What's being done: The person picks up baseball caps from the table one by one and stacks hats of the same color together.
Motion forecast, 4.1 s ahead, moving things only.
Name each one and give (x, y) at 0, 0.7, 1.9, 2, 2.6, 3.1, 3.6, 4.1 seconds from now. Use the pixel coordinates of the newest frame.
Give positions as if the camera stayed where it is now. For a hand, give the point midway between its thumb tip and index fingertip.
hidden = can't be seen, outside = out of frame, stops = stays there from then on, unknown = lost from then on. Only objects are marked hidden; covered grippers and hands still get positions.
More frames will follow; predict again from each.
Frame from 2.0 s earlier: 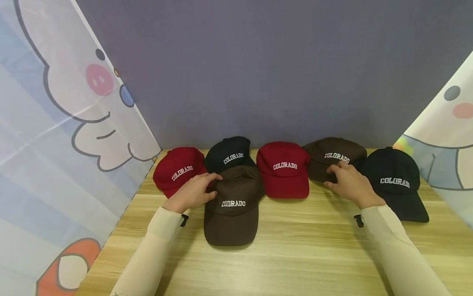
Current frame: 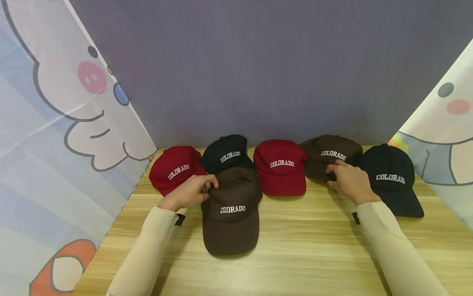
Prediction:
brown Colorado baseball cap: (329, 157) (332, 151) (332, 149) (332, 147) (331, 144) (324, 143) (318, 142) (313, 143)
right hand: (332, 180) (344, 166) (363, 149) (364, 147) (366, 141) (363, 140) (360, 140) (355, 143)

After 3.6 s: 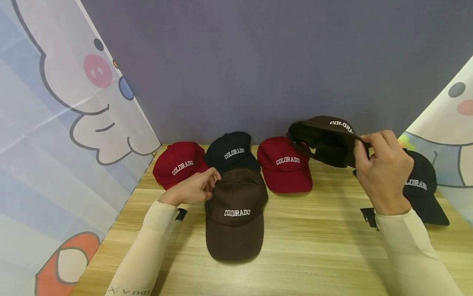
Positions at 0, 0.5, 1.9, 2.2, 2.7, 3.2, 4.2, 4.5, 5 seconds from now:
brown Colorado baseball cap: (326, 141) (321, 141) (292, 143) (281, 143) (270, 141) (260, 143) (253, 150) (249, 152) (245, 160)
left hand: (213, 190) (212, 197) (211, 200) (210, 200) (211, 201) (205, 200) (207, 212) stops
right hand: (369, 140) (365, 142) (330, 151) (316, 149) (298, 148) (285, 157) (274, 166) (269, 168) (260, 178)

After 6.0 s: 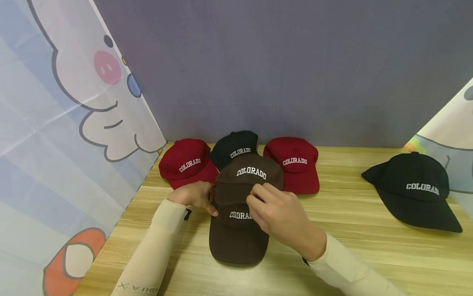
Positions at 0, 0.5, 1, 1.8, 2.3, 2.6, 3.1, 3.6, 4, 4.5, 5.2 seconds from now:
brown Colorado baseball cap: (238, 228) (234, 233) (232, 242) (227, 252) (227, 252) (227, 252) hidden hidden hidden hidden hidden
brown Colorado baseball cap: (248, 180) (245, 186) (244, 192) (244, 196) (242, 199) (242, 204) (240, 209) (240, 212) (241, 213) stops
left hand: (213, 212) (212, 211) (212, 210) (225, 176) (230, 183) (233, 184) (235, 186) (241, 188) (243, 191) stops
right hand: (252, 206) (247, 215) (241, 226) (238, 235) (235, 236) (233, 238) (232, 248) (236, 254) (236, 257) (235, 261) (240, 249)

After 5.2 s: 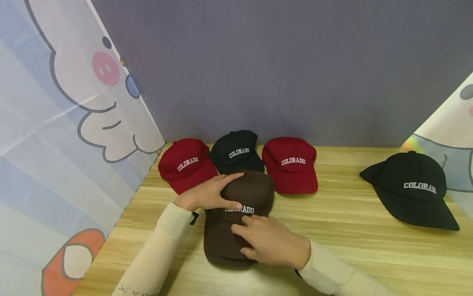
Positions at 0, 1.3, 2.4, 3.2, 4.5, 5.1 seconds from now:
brown Colorado baseball cap: (238, 215) (231, 218) (222, 218) stops
left hand: (240, 194) (231, 199) (218, 198) (217, 197) (230, 193) (229, 193)
right hand: (238, 249) (233, 259) (228, 256) (241, 233) (315, 172) (310, 185)

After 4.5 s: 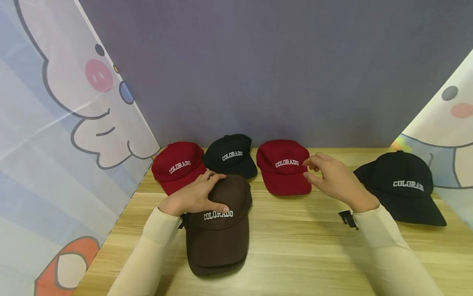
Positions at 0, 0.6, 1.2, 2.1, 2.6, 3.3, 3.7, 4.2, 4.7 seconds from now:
red Colorado baseball cap: (284, 167) (284, 167) (284, 168) (287, 181) (289, 194) (289, 206) stops
left hand: (225, 196) (225, 195) (218, 189) (220, 194) (220, 193) (220, 193) (218, 189) (203, 176) (190, 183)
right hand: (307, 173) (304, 186) (295, 196) (294, 212) (297, 230) (299, 249) (296, 237) (316, 197) (315, 197)

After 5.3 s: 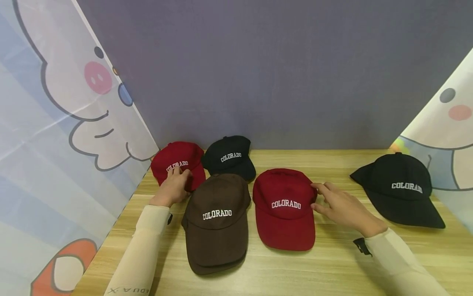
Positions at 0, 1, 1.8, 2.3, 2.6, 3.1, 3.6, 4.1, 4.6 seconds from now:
red Colorado baseball cap: (178, 165) (177, 157) (178, 155) (177, 155) (176, 155) (174, 154) (176, 151) (178, 152) (179, 148)
left hand: (186, 187) (174, 171) (169, 171) (169, 169) (170, 169) (161, 168) (156, 161) (153, 160) (152, 152)

